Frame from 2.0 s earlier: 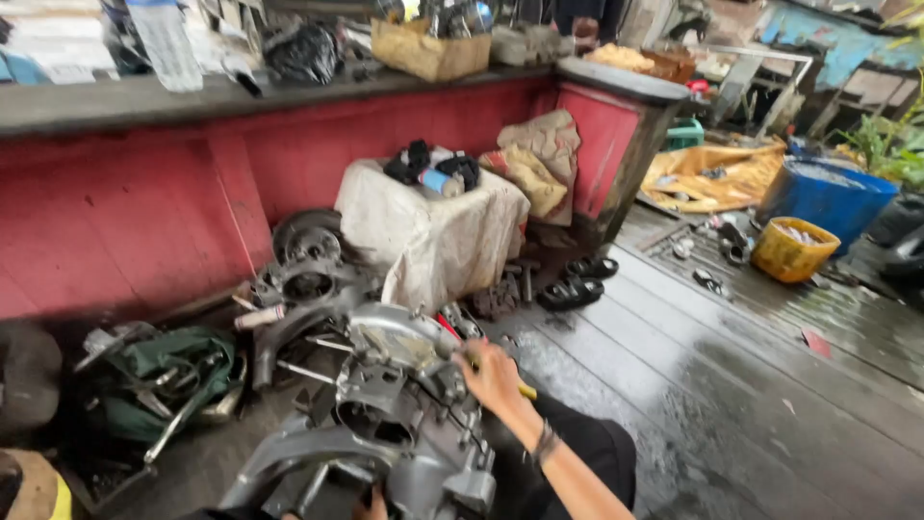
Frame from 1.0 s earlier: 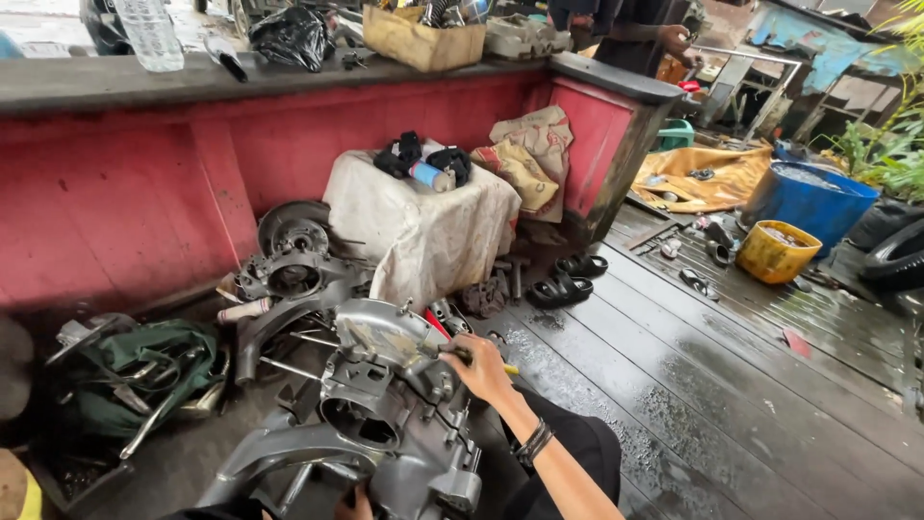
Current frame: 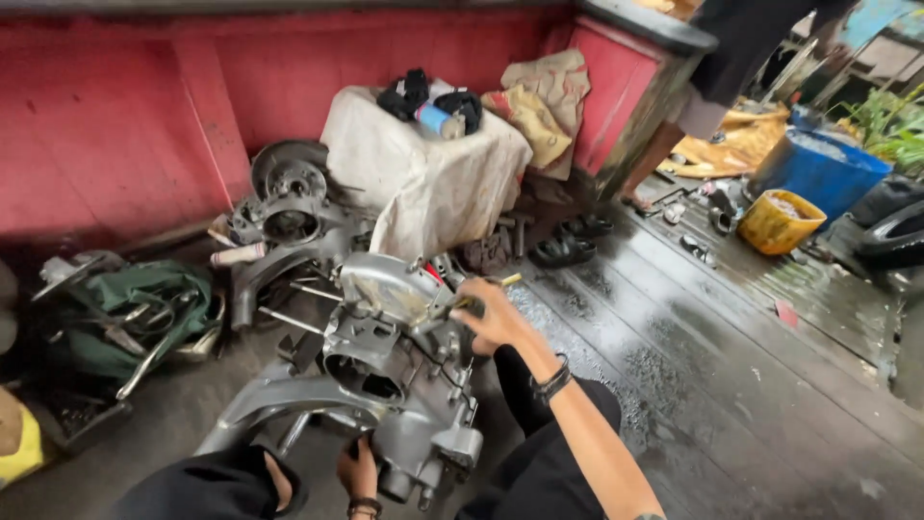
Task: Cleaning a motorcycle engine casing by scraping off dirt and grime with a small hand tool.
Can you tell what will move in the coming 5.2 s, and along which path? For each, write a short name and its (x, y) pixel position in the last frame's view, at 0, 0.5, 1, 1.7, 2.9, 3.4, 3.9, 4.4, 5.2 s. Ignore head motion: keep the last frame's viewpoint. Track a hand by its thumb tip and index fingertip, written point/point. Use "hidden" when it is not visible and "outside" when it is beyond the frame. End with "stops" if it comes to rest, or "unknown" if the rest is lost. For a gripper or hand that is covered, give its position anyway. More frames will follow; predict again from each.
grey metal engine casing: (371, 367) (372, 363) (360, 370) (333, 370) (376, 375) (354, 368) (369, 364) (368, 371) (373, 379)
yellow-handled wire brush: (474, 299) (478, 298) (469, 301) (470, 269) (465, 262) (445, 337) (374, 396) (253, 444) (306, 493)
left hand: (364, 436)/(360, 438) (363, 433)/(361, 434) (358, 429)/(353, 430) (339, 418)/(335, 428) (369, 442)/(366, 442) (375, 406)/(369, 382) (377, 385)/(385, 346) (239, 438)/(236, 427) (306, 509)/(288, 480)
right hand: (456, 318)/(458, 303) (456, 313)/(459, 299) (450, 312)/(452, 301) (441, 282)/(442, 264) (420, 283)/(437, 274) (427, 318)/(435, 300) (392, 410)/(374, 375) (403, 397)/(397, 380) (430, 403)/(427, 392)

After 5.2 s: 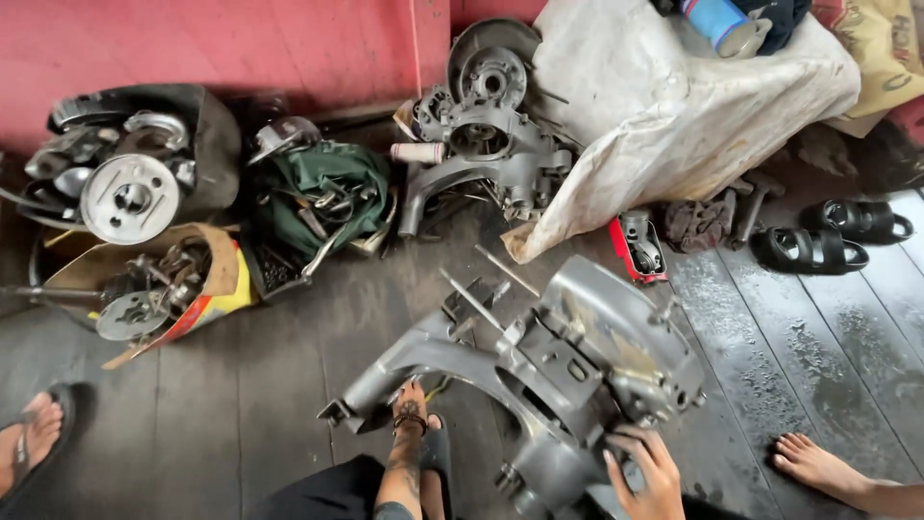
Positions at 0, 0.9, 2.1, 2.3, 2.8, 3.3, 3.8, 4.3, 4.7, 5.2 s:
yellow-handled wire brush: (430, 394) (362, 379) (348, 359) (345, 355) (358, 312) (382, 314) (402, 360) (392, 367) (443, 388) (447, 387)
left hand: (428, 408)/(418, 377) (403, 388)/(389, 384) (374, 348)/(371, 341) (377, 341)/(370, 337) (406, 313)/(391, 306) (429, 324)/(405, 305) (453, 354)/(433, 342) (445, 362)/(426, 356) (495, 404)/(477, 392) (506, 404)/(486, 389)

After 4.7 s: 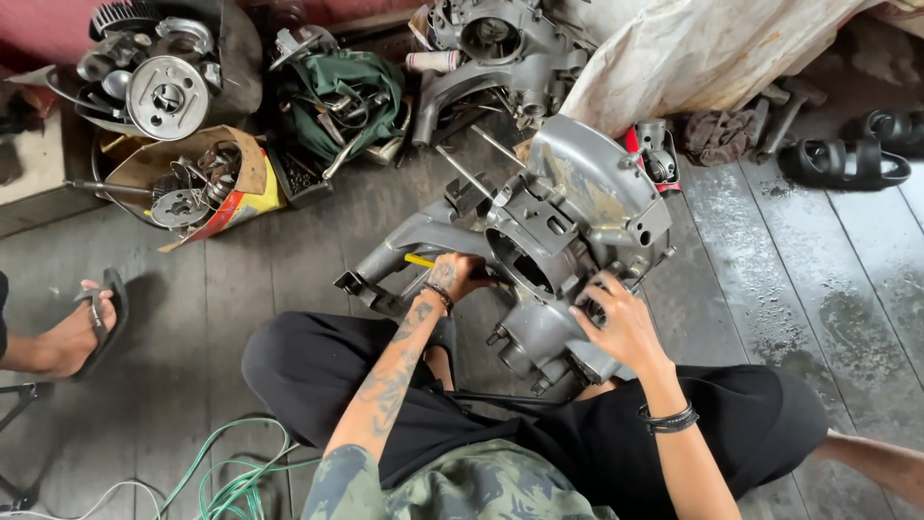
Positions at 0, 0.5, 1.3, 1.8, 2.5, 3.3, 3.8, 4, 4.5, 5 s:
yellow-handled wire brush: (448, 269) (451, 267) (448, 300) (480, 314) (475, 297) (473, 298) (486, 301) (459, 298) (504, 311) (509, 317)
left hand: (495, 284)/(479, 274) (504, 283)/(487, 270) (485, 289)/(475, 287) (512, 293)/(513, 288) (504, 286)/(507, 283) (517, 288)/(514, 282) (519, 292)/(518, 284) (503, 284)/(500, 273) (533, 300)/(530, 298) (537, 302)/(531, 307)

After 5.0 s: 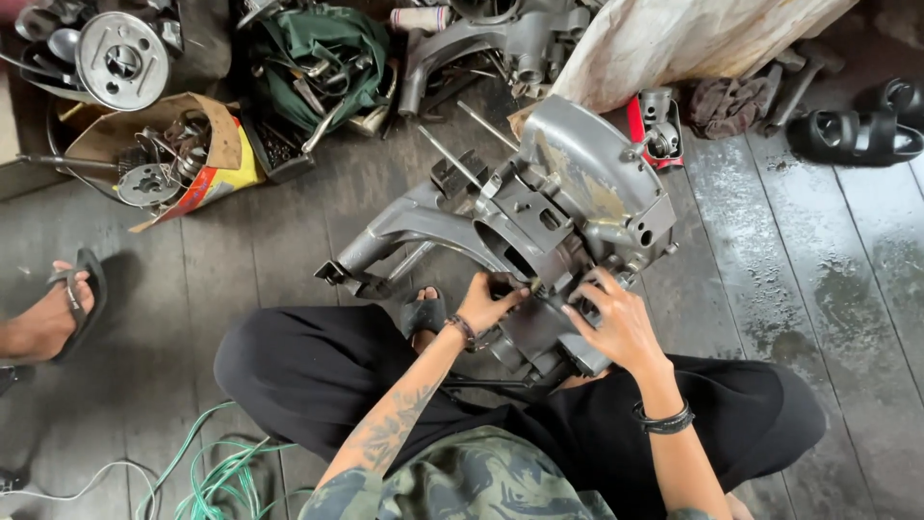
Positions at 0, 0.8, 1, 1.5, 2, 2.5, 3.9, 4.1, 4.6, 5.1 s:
yellow-handled wire brush: (494, 308) (502, 333) (499, 323) (487, 302) (481, 285) (455, 289) (477, 291) (474, 301) (489, 291) (501, 298)
left hand: (523, 292)/(517, 296) (525, 289)/(528, 299) (525, 293)/(526, 292) (517, 276)/(520, 288) (496, 251)/(501, 260) (481, 242)/(488, 253) (505, 260)/(506, 274) (502, 265)/(505, 282) (506, 264)/(508, 275) (521, 285)/(523, 292)

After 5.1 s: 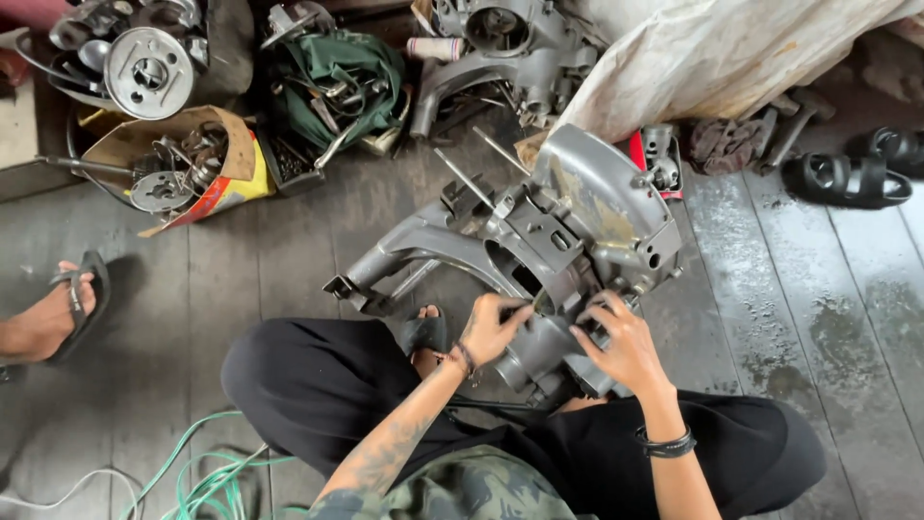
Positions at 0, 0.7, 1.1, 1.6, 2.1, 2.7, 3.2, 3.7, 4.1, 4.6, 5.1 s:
yellow-handled wire brush: (508, 321) (499, 329) (480, 326) (483, 309) (492, 312) (486, 304) (489, 308) (492, 303) (498, 337) (515, 325) (532, 310)
left hand: (529, 308)/(530, 316) (528, 320)/(526, 328) (513, 315)/(507, 318) (494, 282)/(468, 274) (467, 231)/(468, 216) (472, 251)/(492, 241) (470, 252)/(487, 239) (472, 257)/(492, 244) (479, 259)/(491, 240) (477, 255)/(484, 234) (478, 254)/(481, 225)
right hand: (573, 329)/(581, 324) (573, 330)/(582, 327) (576, 329)/(585, 326) (491, 336)/(506, 319) (495, 314)/(502, 296) (482, 304)/(493, 288) (489, 304)/(488, 294) (492, 302)/(498, 291) (496, 331)/(516, 314) (511, 316)/(513, 306) (523, 316)/(521, 297)

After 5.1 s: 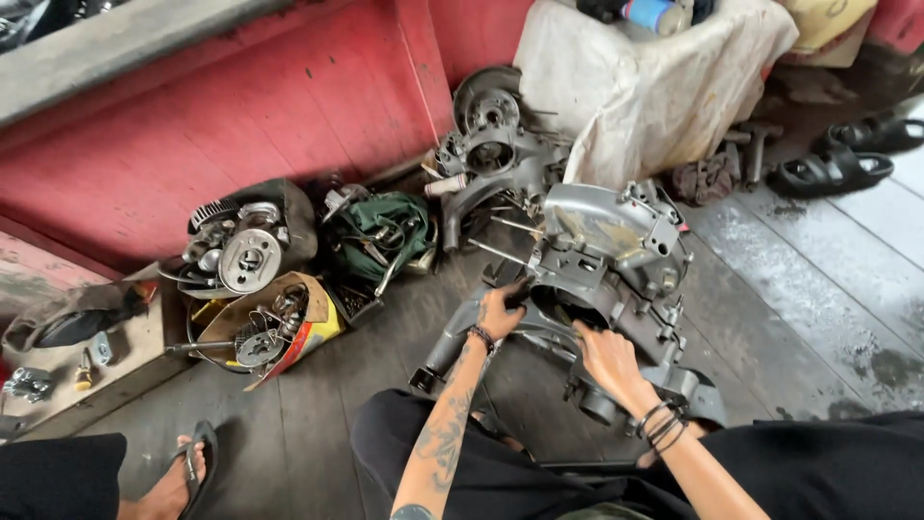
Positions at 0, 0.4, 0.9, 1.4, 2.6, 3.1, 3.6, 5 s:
yellow-handled wire brush: (589, 338) (650, 376) (662, 328) (629, 363) (636, 354) (665, 321) (630, 283) (598, 237)
right hand: (582, 344)/(576, 331) (632, 376)/(635, 347) (639, 312)/(652, 320) (624, 328)/(635, 331) (630, 322)/(636, 317) (633, 306)/(636, 305) (594, 279)/(588, 275) (583, 269)/(574, 265)

